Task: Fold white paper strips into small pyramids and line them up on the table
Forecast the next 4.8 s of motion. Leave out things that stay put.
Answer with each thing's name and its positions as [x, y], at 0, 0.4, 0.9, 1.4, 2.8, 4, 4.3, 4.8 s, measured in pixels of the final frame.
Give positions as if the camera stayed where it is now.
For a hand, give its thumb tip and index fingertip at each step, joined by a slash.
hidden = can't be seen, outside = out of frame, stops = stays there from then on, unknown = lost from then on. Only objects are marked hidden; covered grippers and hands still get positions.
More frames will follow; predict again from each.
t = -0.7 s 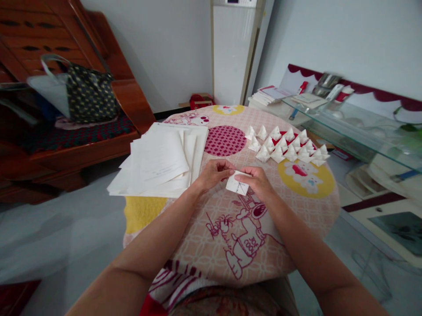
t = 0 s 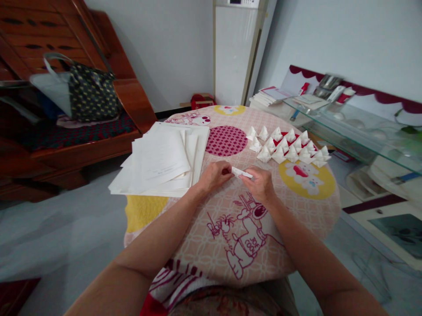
small folded white paper: [241, 174] [233, 184] [238, 188] [238, 185] [237, 185] [238, 186] [233, 184] [233, 182]
left hand: [230, 176]/[231, 177] [231, 180]/[235, 179] [233, 189]/[235, 191] [234, 184]/[229, 189] [232, 181]/[230, 184] [232, 181]/[230, 183] [230, 181]/[230, 183] [229, 187]/[230, 181]
right hand: [241, 175]/[244, 182] [238, 191]/[236, 193] [240, 193]/[244, 200] [244, 189]/[245, 193] [245, 187]/[246, 190] [247, 188]/[245, 189] [237, 188]/[235, 188] [236, 187]/[235, 187]

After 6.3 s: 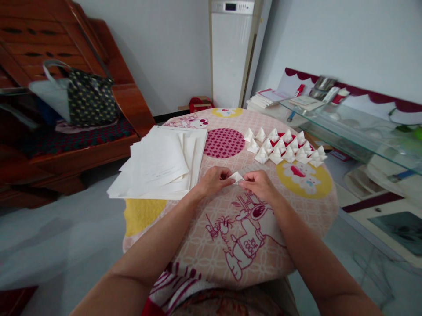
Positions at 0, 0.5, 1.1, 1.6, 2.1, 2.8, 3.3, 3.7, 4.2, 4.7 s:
left hand: [234, 181]/[229, 185] [232, 181]/[224, 186] [237, 174]/[229, 180] [232, 171]/[230, 175] [231, 172]/[231, 173] [236, 167]/[232, 174] [238, 169]/[239, 173] [239, 170]/[238, 176] [238, 173]/[234, 179] [237, 175]/[234, 182]
right hand: [240, 184]/[245, 189] [241, 181]/[247, 186] [238, 177]/[243, 188] [238, 177]/[240, 183] [239, 175]/[236, 182] [242, 173]/[242, 182] [242, 179]/[238, 183] [242, 179]/[237, 182] [236, 179]/[238, 186] [235, 179]/[236, 185]

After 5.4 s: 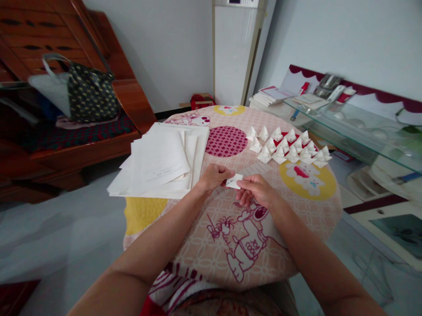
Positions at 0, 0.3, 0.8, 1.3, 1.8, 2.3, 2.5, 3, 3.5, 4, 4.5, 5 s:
small folded white paper: [235, 182] [236, 179] [238, 174] [236, 178] [237, 185] stops
left hand: [238, 172]/[232, 181] [240, 169]/[234, 179] [240, 171]/[231, 181] [239, 167]/[230, 179] [239, 175]/[231, 184] [235, 183]/[238, 181] [231, 185]/[236, 187] [234, 191]/[236, 193] [233, 186]/[235, 190] [230, 188]/[234, 189] [232, 183]/[232, 186] [232, 183]/[233, 183]
right hand: [235, 184]/[237, 191] [237, 182]/[239, 189] [238, 180]/[240, 187] [237, 182]/[240, 189] [239, 180]/[245, 189] [242, 186]/[245, 189] [243, 187]/[241, 190] [241, 194]/[245, 198] [245, 189]/[244, 193] [245, 189]/[244, 192] [244, 185]/[245, 189] [244, 185]/[244, 188]

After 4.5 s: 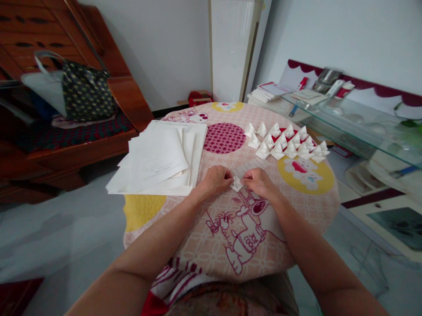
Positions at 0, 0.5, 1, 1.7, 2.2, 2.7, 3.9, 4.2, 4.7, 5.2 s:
small folded white paper: [237, 184] [237, 184] [237, 179] [240, 173] [241, 174] [239, 176] [244, 180] [245, 178] [243, 179] [243, 180]
left hand: [230, 179]/[230, 183] [230, 179]/[231, 180] [236, 175]/[230, 179] [238, 170]/[232, 172] [240, 170]/[232, 172] [239, 172]/[233, 174] [237, 184]/[234, 186] [242, 180]/[237, 184] [240, 178]/[235, 183] [247, 177]/[233, 183]
right hand: [242, 181]/[243, 185] [242, 182]/[243, 184] [244, 175]/[246, 180] [244, 172]/[243, 175] [245, 173]/[244, 175] [244, 174]/[245, 178] [243, 175]/[245, 180] [244, 171]/[246, 178] [241, 172]/[243, 178] [243, 172]/[249, 183]

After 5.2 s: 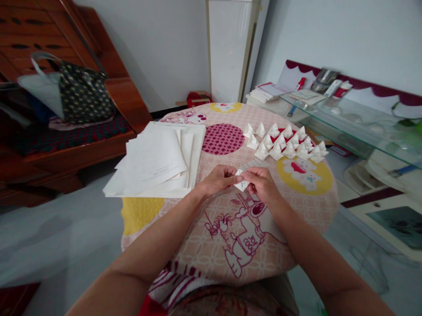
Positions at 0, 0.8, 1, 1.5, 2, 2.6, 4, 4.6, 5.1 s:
small folded white paper: [241, 182] [240, 181] [238, 182] [241, 172] [240, 176] [236, 186] stops
left hand: [246, 179]/[232, 184] [242, 173]/[232, 183] [241, 173]/[235, 178] [239, 172]/[234, 173] [234, 175]/[237, 175] [228, 187]/[231, 189] [228, 184]/[226, 185] stops
right hand: [242, 173]/[248, 184] [242, 173]/[250, 183] [239, 174]/[248, 184] [238, 175]/[243, 181] [241, 177]/[243, 185] [238, 188]/[240, 193] [240, 185]/[242, 188] [238, 186]/[241, 186] [246, 187]/[245, 188]

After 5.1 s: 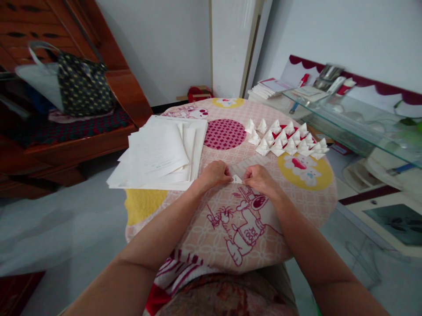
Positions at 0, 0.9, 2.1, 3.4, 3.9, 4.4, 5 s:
small folded white paper: [237, 180] [238, 176] [243, 168] [241, 165] [240, 163] [239, 168] [236, 171]
left hand: [229, 179]/[227, 179] [235, 178]/[232, 179] [226, 168]/[224, 170] [240, 164]/[238, 162] [240, 165]/[237, 160] [239, 172]/[238, 159] [236, 175]/[238, 167]
right hand: [247, 182]/[246, 182] [240, 179]/[245, 184] [244, 172]/[249, 178] [240, 171]/[240, 172] [245, 165]/[244, 165] [246, 166]/[240, 167] [243, 168]/[239, 171]

